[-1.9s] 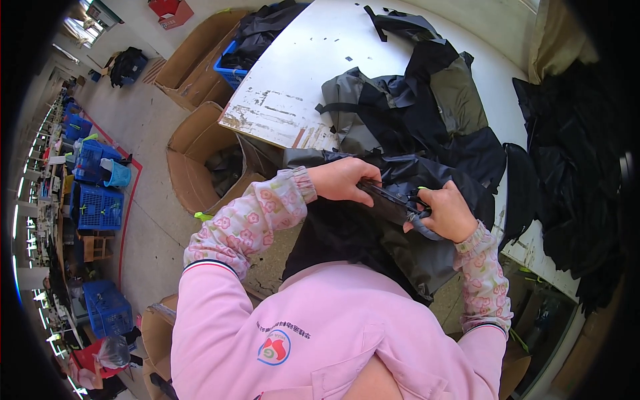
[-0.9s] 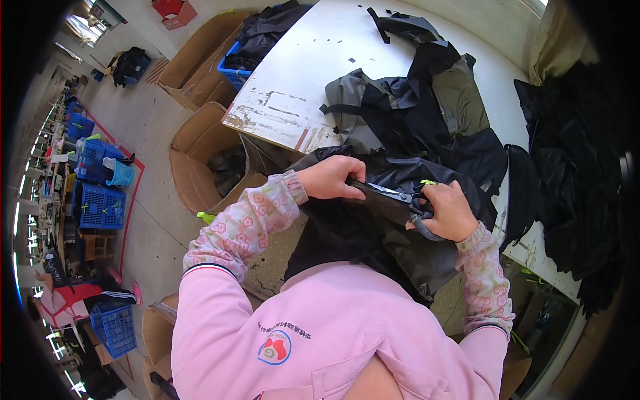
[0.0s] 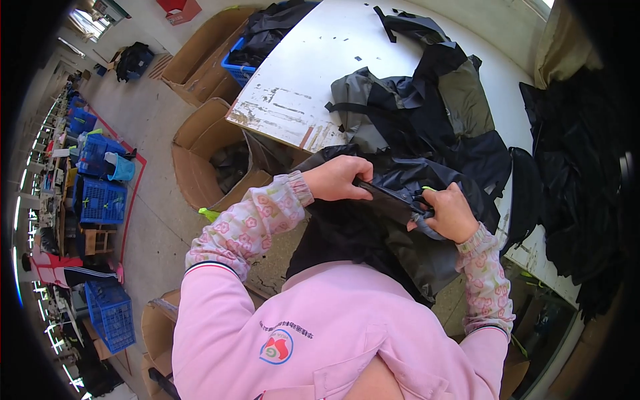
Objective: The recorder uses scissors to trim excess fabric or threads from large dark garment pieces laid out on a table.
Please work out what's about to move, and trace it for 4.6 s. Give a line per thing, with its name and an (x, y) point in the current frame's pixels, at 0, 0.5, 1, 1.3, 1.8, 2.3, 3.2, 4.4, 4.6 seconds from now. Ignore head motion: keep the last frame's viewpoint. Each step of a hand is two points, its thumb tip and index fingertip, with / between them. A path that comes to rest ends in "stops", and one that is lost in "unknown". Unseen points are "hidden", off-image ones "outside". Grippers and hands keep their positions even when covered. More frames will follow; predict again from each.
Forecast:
scissors with gray handles: (414, 207) (411, 205) (416, 202) (416, 206) (414, 206) (413, 210) (510, 175) (475, 172) (436, 166)
olive and black garment piece: (393, 220) (394, 220) (396, 221) (396, 221) (396, 221) (396, 221) (417, 166) (215, 128) (208, 126)
olive and black garment piece: (426, 115) (426, 115) (426, 115) (426, 115) (426, 115) (426, 115) (426, 115) (436, 128) (430, 125)
left hand: (368, 199)/(362, 183) (370, 199)/(364, 183) (372, 199)/(367, 183) (372, 200)/(366, 183) (372, 199)/(366, 184) (373, 201)/(368, 185) (357, 76)/(345, 60) (87, 135)/(86, 131) (124, 130)/(127, 135)
right hand: (412, 225)/(433, 209) (410, 225)/(432, 208) (415, 227)/(436, 207) (413, 226)/(435, 210) (408, 229)/(432, 210) (411, 228)/(431, 214) (505, 187)/(510, 180) (459, 173)/(473, 174) (425, 177)/(442, 170)

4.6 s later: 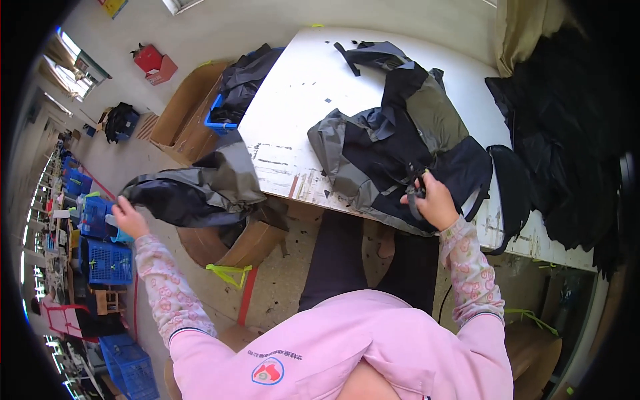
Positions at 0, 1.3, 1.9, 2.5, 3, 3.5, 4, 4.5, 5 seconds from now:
scissors with gray handles: (415, 187) (464, 143) (439, 225) (477, 203) (473, 208) (409, 203) (398, 206) stops
olive and black garment piece: (198, 190) (227, 216) stops
olive and black garment piece: (398, 152) (395, 235) (382, 233) (390, 225) (392, 229) (386, 238) (382, 238) (383, 242) (383, 245)
left hand: (120, 200)/(123, 205) (306, 207)/(308, 202) (299, 200)/(304, 202) (312, 190)/(308, 173) (345, 200)/(345, 192) (350, 204)/(350, 197) (352, 207)/(352, 201) (353, 212)/(353, 205) (357, 220)/(361, 207)
right hand: (406, 200)/(421, 189) (458, 161)/(467, 154) (441, 236)/(444, 221) (474, 211)/(478, 208) (468, 217)/(475, 214) (412, 227)/(430, 203) (398, 230)/(416, 204) (401, 230)/(419, 209) (402, 237)/(416, 213)

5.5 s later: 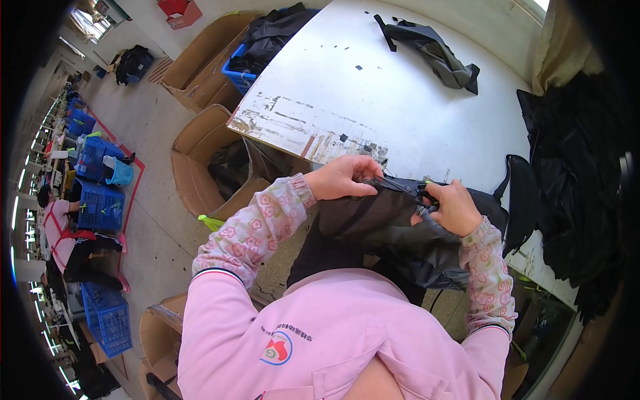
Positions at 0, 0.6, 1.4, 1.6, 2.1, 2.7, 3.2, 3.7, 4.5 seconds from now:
scissors with gray handles: (417, 194) (435, 185) (435, 211) (439, 208) (438, 208) (427, 211) (427, 214) (426, 210) (422, 205)
olive and black garment piece: (398, 226) (400, 222) (395, 213) (396, 220) (394, 216) (392, 217) (391, 217) stops
left hand: (374, 195)/(380, 182) (366, 185)/(376, 182) (371, 206)/(374, 199) (374, 193)/(373, 192) (368, 203)/(375, 198) (366, 195)/(374, 192) (365, 190)/(372, 188) (366, 188)/(373, 186) (364, 194)/(370, 189)
right hand: (417, 219)/(436, 204) (430, 208)/(441, 192) (438, 225)/(441, 212) (431, 227)/(438, 216) (437, 233)/(448, 206) (427, 239)/(440, 209) (424, 239)/(441, 218) (422, 234)/(438, 209) (417, 226)/(435, 212)

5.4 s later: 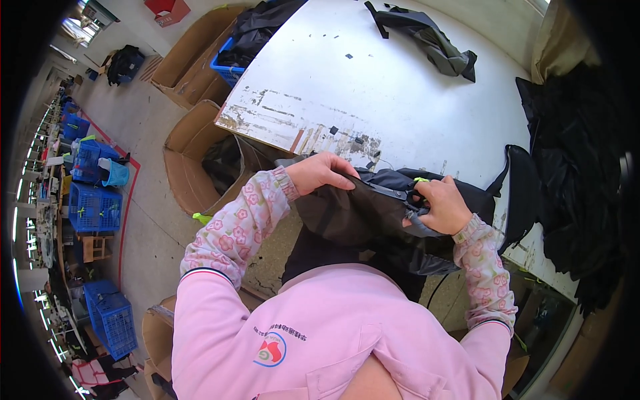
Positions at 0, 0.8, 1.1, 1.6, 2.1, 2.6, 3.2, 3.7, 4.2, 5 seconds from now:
left hand: (351, 189)/(358, 184) (353, 188)/(360, 182) (353, 188)/(360, 182) (352, 188)/(360, 183) (355, 190)/(362, 183) (358, 194)/(365, 188) (352, 199)/(358, 187) (353, 202)/(358, 191) (355, 204)/(358, 190) (360, 207)/(362, 193)

